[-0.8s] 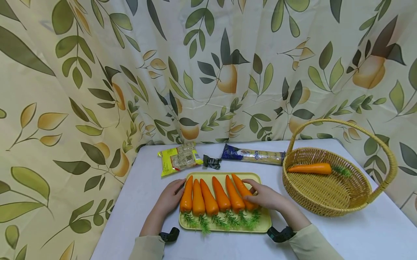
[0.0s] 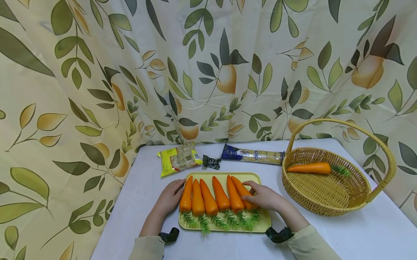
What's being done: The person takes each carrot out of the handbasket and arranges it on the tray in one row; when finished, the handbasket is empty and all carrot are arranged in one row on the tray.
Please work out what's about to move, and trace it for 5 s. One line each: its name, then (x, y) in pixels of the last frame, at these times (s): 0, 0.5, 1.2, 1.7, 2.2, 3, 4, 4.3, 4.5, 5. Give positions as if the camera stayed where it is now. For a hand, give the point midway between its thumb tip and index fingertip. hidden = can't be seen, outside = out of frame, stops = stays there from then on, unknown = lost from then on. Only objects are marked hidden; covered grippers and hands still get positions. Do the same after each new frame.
right hand: (249, 190) (252, 190) (266, 179) (292, 165) (312, 157) (322, 161) (319, 167) stops

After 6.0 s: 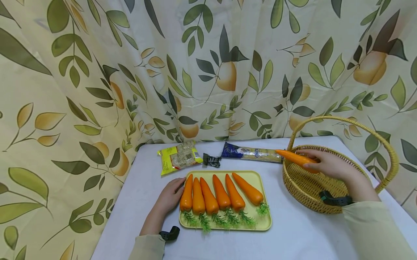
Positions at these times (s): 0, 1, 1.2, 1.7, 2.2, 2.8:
orange carrot with green leaves: (300, 160) (270, 164) (265, 166) (257, 176) (255, 183) hidden
right hand: (305, 158) (278, 163) (272, 165) (264, 174) (262, 180) unknown

